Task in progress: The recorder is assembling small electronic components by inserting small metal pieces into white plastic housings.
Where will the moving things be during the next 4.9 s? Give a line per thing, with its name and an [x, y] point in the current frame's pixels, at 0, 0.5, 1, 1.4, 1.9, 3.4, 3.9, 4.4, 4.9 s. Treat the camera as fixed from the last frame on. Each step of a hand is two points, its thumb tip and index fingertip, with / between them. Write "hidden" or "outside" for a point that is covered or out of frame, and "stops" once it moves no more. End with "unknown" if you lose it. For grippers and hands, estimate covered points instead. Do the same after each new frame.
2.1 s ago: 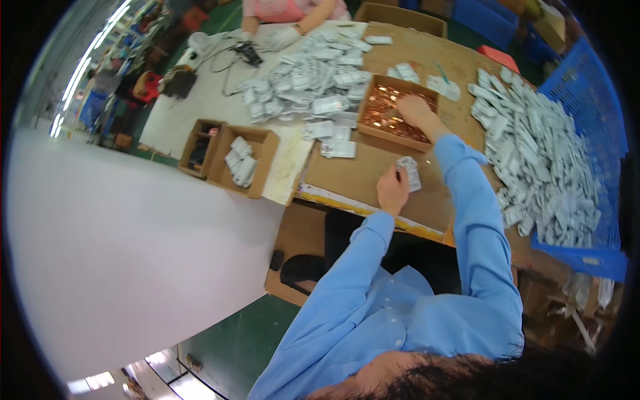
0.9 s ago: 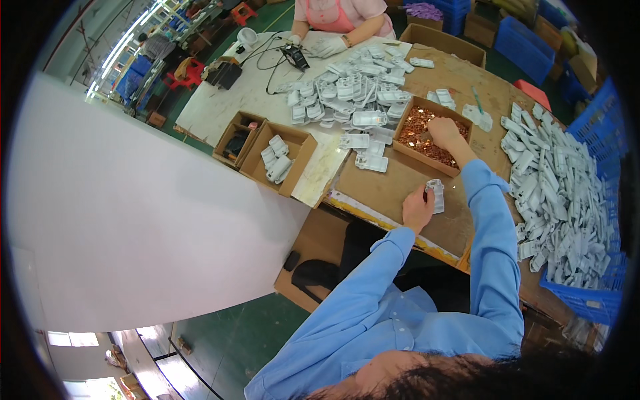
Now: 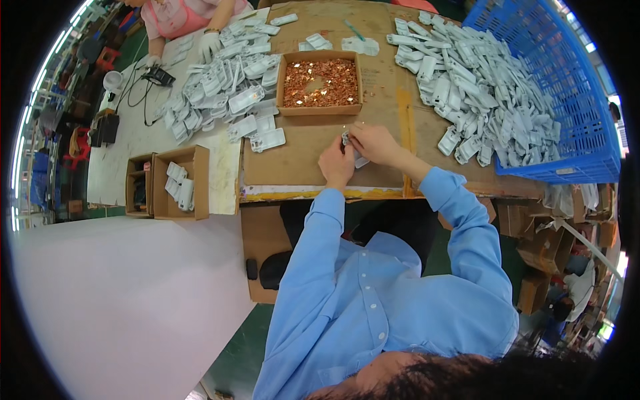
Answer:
white plastic housing: [355, 151] [353, 150] [350, 152] [349, 152] [348, 151] [339, 147] [234, 98] hidden hidden
left hand: [349, 142]/[345, 139] [350, 142]/[346, 137] [347, 143]/[345, 138] [346, 144]/[344, 139] [347, 144]/[344, 138] [338, 139]/[334, 137] [227, 87]/[229, 91] [273, 95]/[254, 88] [350, 153]/[334, 132]
right hand: [353, 139]/[355, 136] [351, 137]/[356, 125] [349, 140]/[354, 131] [349, 140]/[354, 132] [349, 142]/[352, 135] [399, 115]/[410, 101] [402, 115]/[412, 106] [402, 117]/[406, 110] [409, 113]/[409, 105]

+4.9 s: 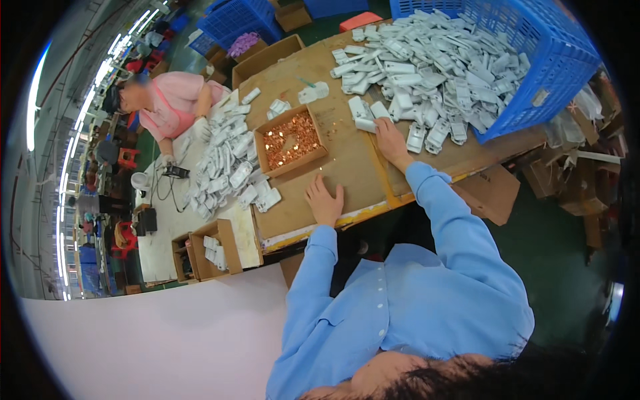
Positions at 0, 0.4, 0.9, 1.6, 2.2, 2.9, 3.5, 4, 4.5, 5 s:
white plastic housing: [367, 125] [332, 167] [322, 177] [327, 174] [319, 185] [325, 177] [336, 180] [339, 178] [344, 178] [344, 182]
left hand: [341, 186]/[322, 174] [340, 184]/[311, 173] [330, 185]/[316, 176] [332, 183]/[314, 176] [331, 186]/[311, 177] [334, 183]/[316, 178] [345, 183]/[328, 178] stops
right hand: [378, 130]/[375, 124] [350, 169]/[338, 163] [317, 157]/[305, 153] [292, 133]/[293, 129] [284, 136]/[285, 132] [294, 150]/[295, 146] [337, 170]/[338, 166] [341, 169]/[341, 162] [341, 170]/[337, 161] [343, 173]/[342, 164]

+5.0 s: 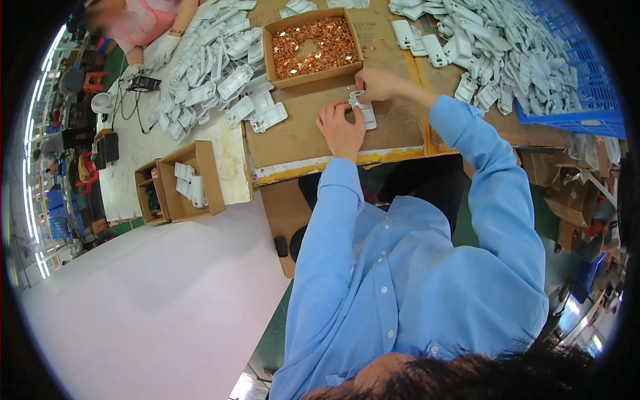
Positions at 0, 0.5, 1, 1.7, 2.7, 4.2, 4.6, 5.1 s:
white plastic housing: [363, 110] [360, 113] [356, 114] stops
left hand: [357, 109]/[350, 108] [355, 106]/[347, 110] [352, 105]/[343, 112] [349, 106]/[336, 110] [345, 107]/[336, 109] stops
right hand: [363, 100]/[363, 89] [363, 103]/[361, 93] [359, 103]/[358, 94] [355, 102]/[353, 94] [355, 100]/[352, 94] [358, 102]/[356, 95] [357, 100]/[355, 93] [396, 88]/[401, 79]

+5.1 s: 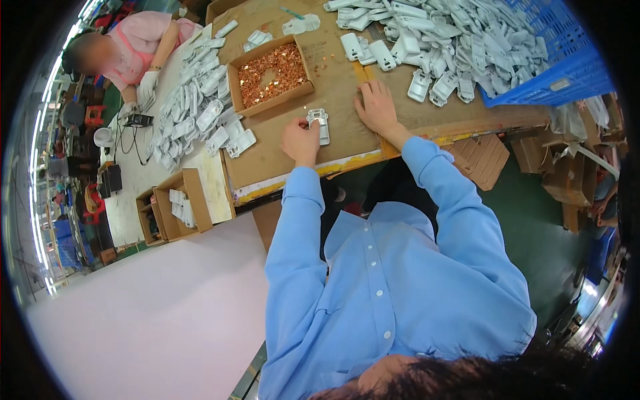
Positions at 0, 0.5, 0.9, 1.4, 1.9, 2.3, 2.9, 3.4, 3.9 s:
white plastic housing: [319, 127] [218, 110] hidden hidden hidden hidden hidden hidden hidden
white plastic housing: [365, 52] [365, 52] [365, 52] [367, 44] [334, 96] [308, 121] [296, 121] [301, 121] [301, 126]
left hand: [317, 122]/[307, 125] [212, 109]/[213, 114] [286, 127]/[280, 128] [301, 126]/[291, 124] [313, 125]/[288, 115] [309, 124]/[304, 124] [300, 128]/[284, 117] [304, 128]/[290, 120] [303, 131]/[288, 125]
right hand: [355, 99]/[359, 90] [359, 99]/[365, 89] [355, 93]/[360, 82] [355, 58]/[357, 43] [349, 101]/[345, 89] [316, 105]/[317, 103] [287, 59]/[286, 59] [285, 65]/[285, 64] [279, 72]/[283, 68]

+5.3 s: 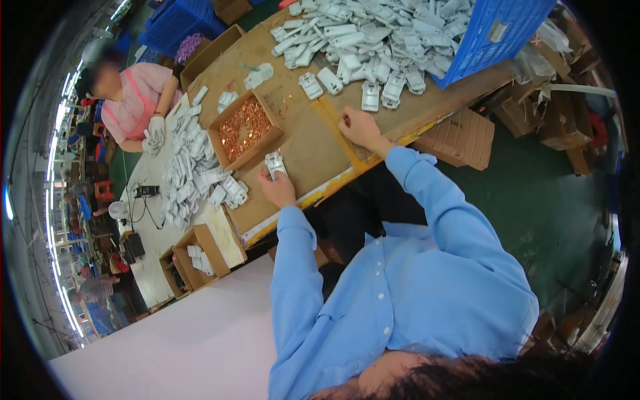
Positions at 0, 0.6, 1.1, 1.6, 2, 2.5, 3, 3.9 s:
white plastic housing: [276, 166] [265, 173] [309, 154] [317, 154] stops
left hand: [276, 171]/[262, 167] [268, 177]/[255, 173] [312, 156]/[305, 145] [320, 151]/[315, 143] stops

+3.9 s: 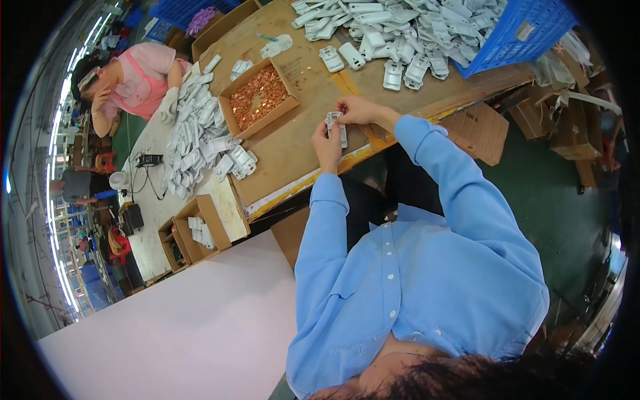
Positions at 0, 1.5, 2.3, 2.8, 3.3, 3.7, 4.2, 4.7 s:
white plastic housing: [336, 130] [246, 145] hidden hidden hidden hidden hidden hidden
white plastic housing: [351, 56] [351, 56] [343, 56] [362, 57] [284, 117] [284, 132] stops
left hand: [336, 122]/[335, 118] [239, 146]/[240, 146] [293, 133]/[265, 131] [307, 126]/[283, 123] [313, 127]/[284, 121] [304, 126]/[289, 128] [295, 130]/[289, 132] [295, 130]/[289, 132]
right hand: [338, 122]/[338, 116] [354, 72]/[352, 58] [356, 70]/[355, 59] [376, 54]/[378, 46] [281, 113]/[279, 110] [281, 124]/[278, 121] [265, 91]/[266, 87] [271, 94]/[272, 87]

